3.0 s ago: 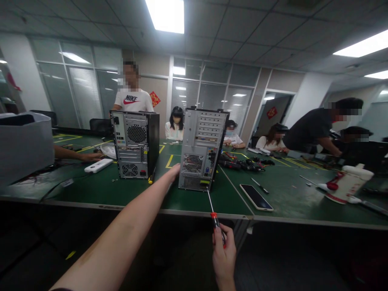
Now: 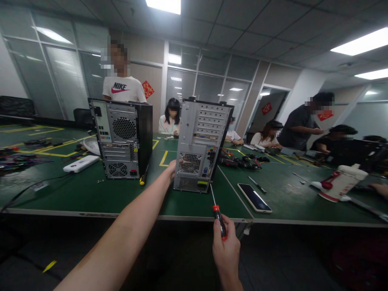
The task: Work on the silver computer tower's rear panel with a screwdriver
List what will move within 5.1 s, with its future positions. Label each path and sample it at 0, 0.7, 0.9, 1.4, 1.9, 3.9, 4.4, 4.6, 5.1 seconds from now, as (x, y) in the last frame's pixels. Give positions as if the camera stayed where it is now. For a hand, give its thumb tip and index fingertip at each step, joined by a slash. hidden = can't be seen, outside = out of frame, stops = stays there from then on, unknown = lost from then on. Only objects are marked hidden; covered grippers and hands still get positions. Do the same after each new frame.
red and black screwdriver: (216, 209) (217, 206) (219, 203) (220, 199) (218, 200) (220, 201) (220, 201) (216, 201) (217, 199)
right hand: (217, 221)/(218, 216) (217, 218)/(219, 213) (219, 215)/(222, 205) (222, 204)/(224, 205) (218, 208)/(221, 204) (222, 208)/(227, 205) (220, 209)/(223, 206) (217, 212)/(219, 208) (217, 208)/(219, 206)

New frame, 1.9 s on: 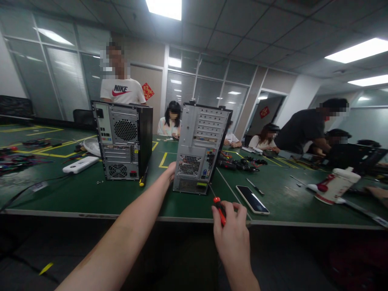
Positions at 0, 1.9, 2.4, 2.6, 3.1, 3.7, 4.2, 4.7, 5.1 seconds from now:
right hand: (217, 209)/(220, 206) (221, 209)/(225, 206) (218, 210)/(221, 207) (216, 213)/(217, 209) (216, 209)/(218, 207) (219, 209)/(221, 206) (221, 210)/(221, 207) (218, 220)/(220, 213) (217, 215)/(222, 217)

